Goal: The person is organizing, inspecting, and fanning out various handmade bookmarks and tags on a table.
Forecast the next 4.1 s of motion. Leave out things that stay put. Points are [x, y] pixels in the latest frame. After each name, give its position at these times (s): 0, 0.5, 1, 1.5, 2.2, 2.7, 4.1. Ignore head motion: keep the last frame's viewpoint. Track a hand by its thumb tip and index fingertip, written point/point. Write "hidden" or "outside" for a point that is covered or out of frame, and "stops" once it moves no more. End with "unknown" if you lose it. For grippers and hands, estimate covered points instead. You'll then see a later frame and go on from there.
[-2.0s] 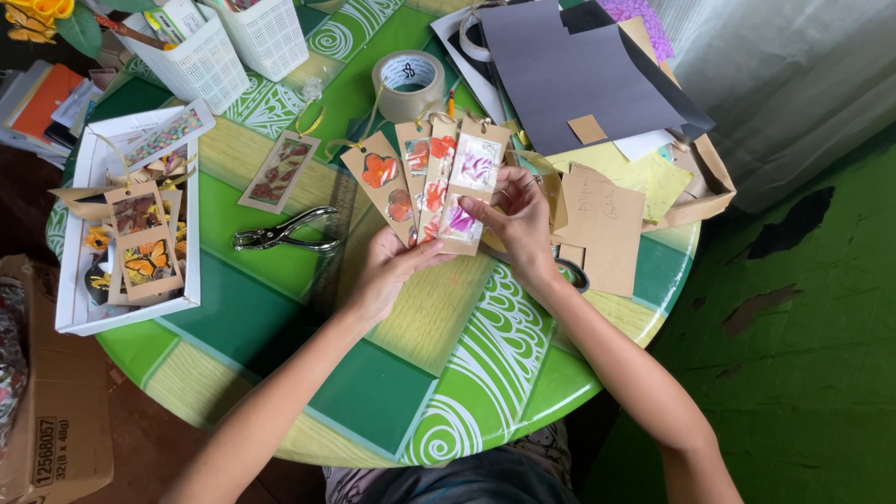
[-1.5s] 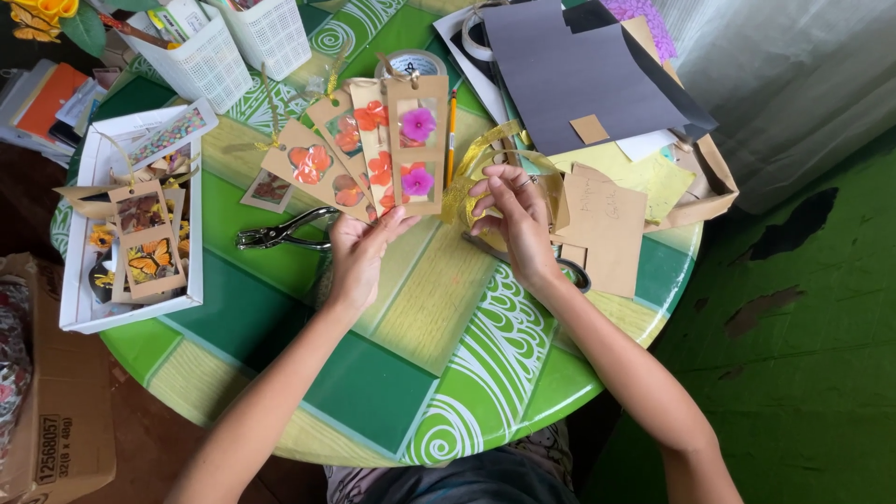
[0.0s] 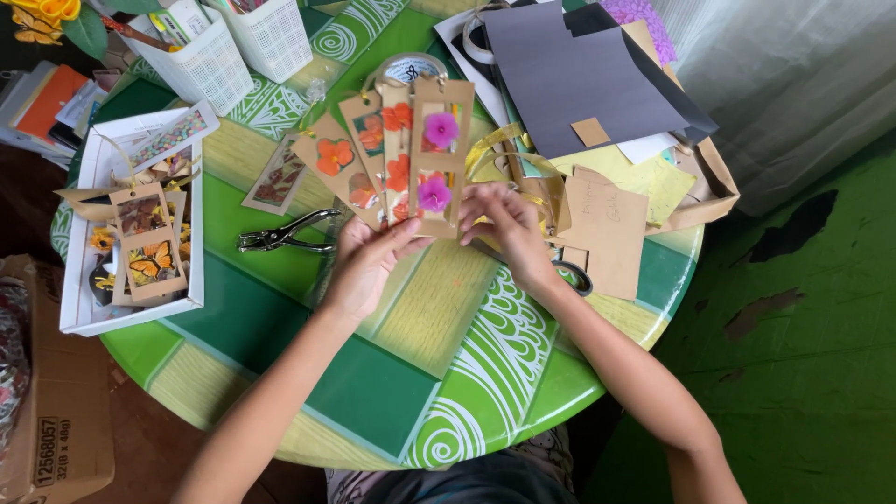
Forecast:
kraft bookmark with two purple flowers: [438, 158] [496, 217] [448, 162] [307, 95] [431, 151] [446, 142] [433, 147]
cream bookmark with many orange flowers: [398, 154] [456, 198] [408, 150] [259, 103] [394, 155] [410, 163] [394, 171]
kraft bookmark with two orange flower windows: [370, 147] [437, 183] [383, 135] [224, 104] [365, 149] [379, 154] [361, 163]
kraft bookmark with three orange flowers: [344, 171] [398, 198] [353, 160] [213, 149] [341, 175] [352, 182] [331, 186]
bookmark with dark red-brown petals: [280, 176] [280, 176] [279, 163] [416, 66] [451, 175] [465, 171] [461, 173]
left hand: [414, 227]/[410, 208] [457, 270]/[456, 247] [411, 228]/[409, 211] [318, 180]/[304, 162] [407, 229]/[400, 209] [420, 245]/[414, 226] [408, 239]/[399, 221]
right hand: [483, 188]/[462, 198] [292, 167]/[326, 158] [316, 138]/[364, 92] [470, 28]/[470, 29] [510, 139]/[514, 128] [516, 133]/[523, 124] [420, 205]/[420, 203]

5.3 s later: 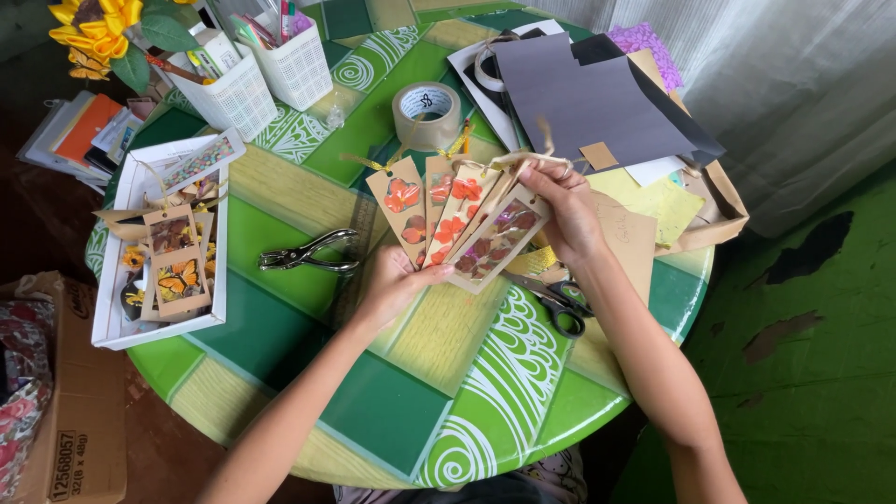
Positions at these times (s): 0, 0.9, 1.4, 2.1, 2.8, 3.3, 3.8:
kraft bookmark with two purple flowers: [486, 207] [446, 183] [449, 185] [449, 181] [460, 225] [441, 285] [440, 297]
cream bookmark with many orange flowers: [456, 214] [400, 189] [402, 190] [400, 191] [455, 235] stops
kraft bookmark with two orange flower windows: [438, 196] [382, 172] [380, 176] [381, 179] [429, 205] stops
kraft bookmark with three orange flowers: [406, 211] [356, 192] [355, 194] [353, 196] [400, 230] [403, 286] [403, 286]
bookmark with dark red-brown petals: [500, 238] [467, 207] [470, 207] [465, 207] [497, 306] stops
left hand: [438, 278]/[421, 279] [424, 253]/[418, 261] [423, 251]/[422, 249] [432, 250]/[422, 228] [427, 242]/[419, 279] [430, 250]/[428, 226] [420, 237]/[428, 230]
right hand: [517, 170]/[520, 168] [479, 111]/[485, 109] [529, 124]/[540, 76] [472, 152]/[468, 144] [487, 178]/[486, 158] [445, 231]/[430, 208] [470, 225]/[443, 214]

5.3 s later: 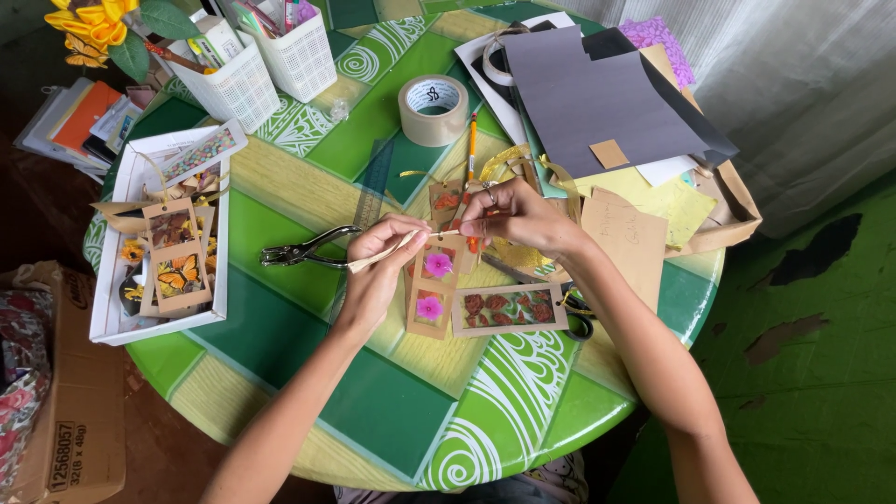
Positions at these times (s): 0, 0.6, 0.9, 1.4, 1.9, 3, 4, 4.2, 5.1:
kraft bookmark with two purple flowers: [434, 286] [440, 303] [439, 309] [381, 343] [368, 332] [401, 315] [403, 311] [406, 304] hidden
cream bookmark with many orange flowers: [475, 238] [475, 238] [475, 238] [475, 238] [475, 238] [471, 225] [498, 153] [474, 173] [412, 275]
left hand: [428, 234]/[432, 235] [421, 226]/[427, 228] [443, 244]/[448, 248] [432, 291]/[435, 296] [421, 284]/[424, 290] [439, 264]/[444, 263] [418, 238]/[411, 242] [397, 210]/[427, 227] [411, 240]/[411, 187]
right hand: [460, 232]/[457, 234] [463, 230]/[442, 224] [454, 225]/[439, 215] [452, 258]/[418, 213] [446, 280]/[426, 270] [491, 191]/[502, 199] [540, 139]/[538, 143] [519, 155]/[512, 150] [418, 262]/[415, 252]

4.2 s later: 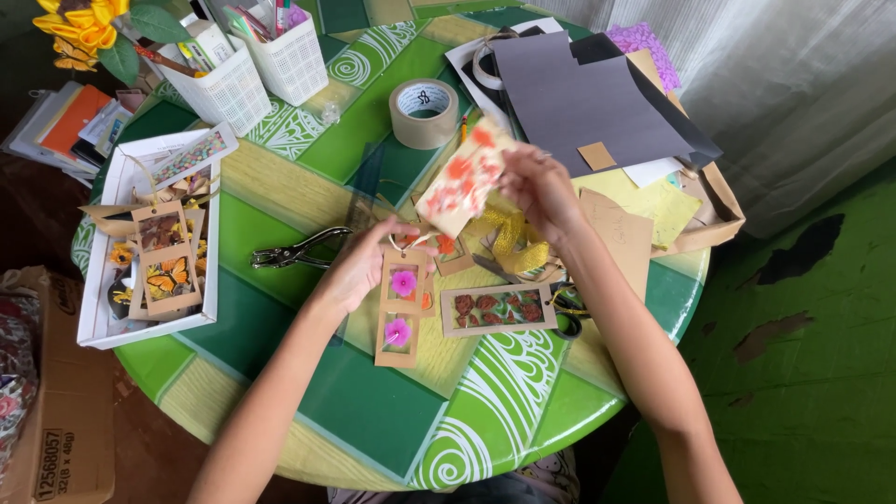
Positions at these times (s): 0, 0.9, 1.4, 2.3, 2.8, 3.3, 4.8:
cream bookmark with many orange flowers: [466, 176] [404, 277] [419, 238] [365, 223] [365, 226] [388, 231] [341, 203]
kraft bookmark with two orange flower windows: [451, 248] [451, 248] [452, 233] [454, 208] [454, 200] [403, 199] [378, 232]
kraft bookmark with three orange flowers: [427, 286] [427, 286] [427, 286] [427, 286] [427, 286] [427, 286] [427, 259]
left hand: [391, 214]/[421, 231] [404, 243]/[404, 190] [390, 196]/[425, 225] [381, 222]/[396, 212] [381, 224]/[396, 214] [388, 221]/[391, 213] [382, 225]/[391, 212]
right hand: [511, 158]/[504, 154] [412, 265]/[408, 255] [438, 221]/[432, 218] [445, 251]/[463, 197] [461, 232]/[468, 184] [416, 234]/[412, 231] [431, 222]/[433, 213]

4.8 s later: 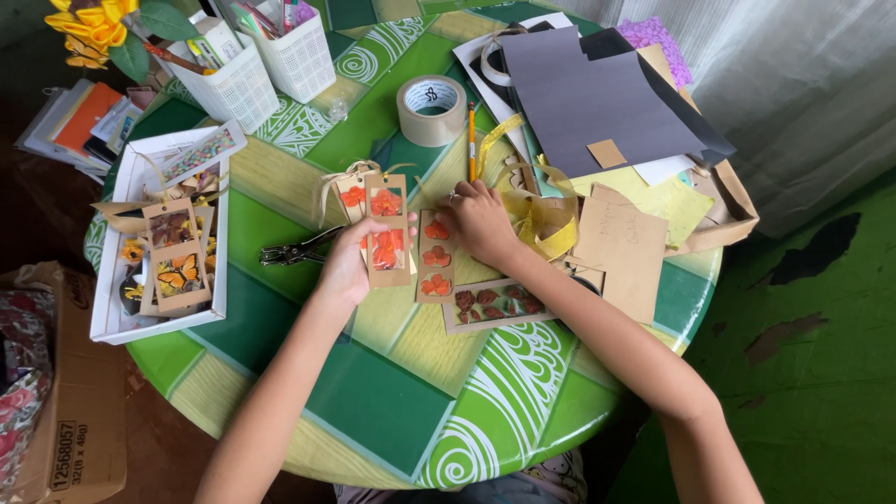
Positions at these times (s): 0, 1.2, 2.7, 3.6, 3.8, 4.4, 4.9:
kraft bookmark with three orange flowers: [437, 256] [444, 253] [401, 251] hidden hidden hidden hidden
bookmark with dark red-brown petals: [498, 304] [498, 304] [492, 313] [425, 269] [426, 265] [419, 259] [442, 233]
left hand: [392, 222]/[400, 209] [401, 219]/[396, 201] [404, 215]/[441, 236] [390, 209]/[464, 259] [410, 214]/[462, 259] [434, 247]/[459, 237] [441, 268]/[438, 245]
right hand: [440, 219]/[442, 211] [435, 201]/[431, 175] [526, 335]/[486, 285] [463, 254]/[402, 227] [460, 237]/[407, 205] [456, 212]/[451, 211] [469, 205]/[476, 208]

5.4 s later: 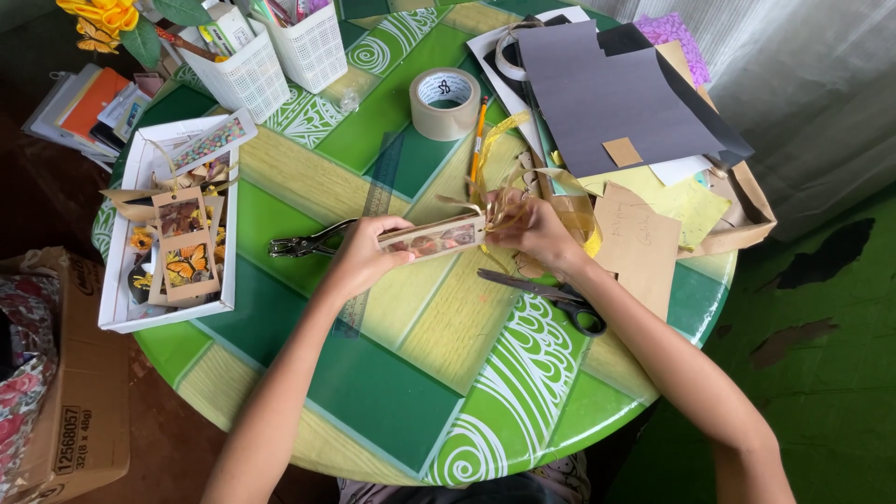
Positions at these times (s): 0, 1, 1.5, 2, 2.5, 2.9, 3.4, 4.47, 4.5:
cream bookmark with many orange flowers: hidden [452, 225] [443, 229] [432, 229] [432, 239] [431, 242] hidden hidden hidden
bookmark with dark red-brown petals: [433, 242] [441, 249] [434, 259] [432, 274] [433, 274] [433, 276] [432, 264] [309, 166] [310, 169]
left hand: [414, 263]/[421, 233] [424, 236]/[431, 237] [413, 238]/[425, 234] [417, 243]/[429, 232] [401, 220]/[424, 232] [406, 240]/[424, 234] [440, 253]/[445, 242] [317, 178]/[283, 154] [317, 179]/[283, 153]
right hand: [477, 243]/[479, 224] [486, 215]/[481, 197] [466, 259]/[470, 257] [471, 272]/[469, 264] [471, 266]/[473, 260] [468, 267]/[468, 245] [464, 259]/[467, 248] [518, 208]/[507, 175] [517, 208]/[507, 175]

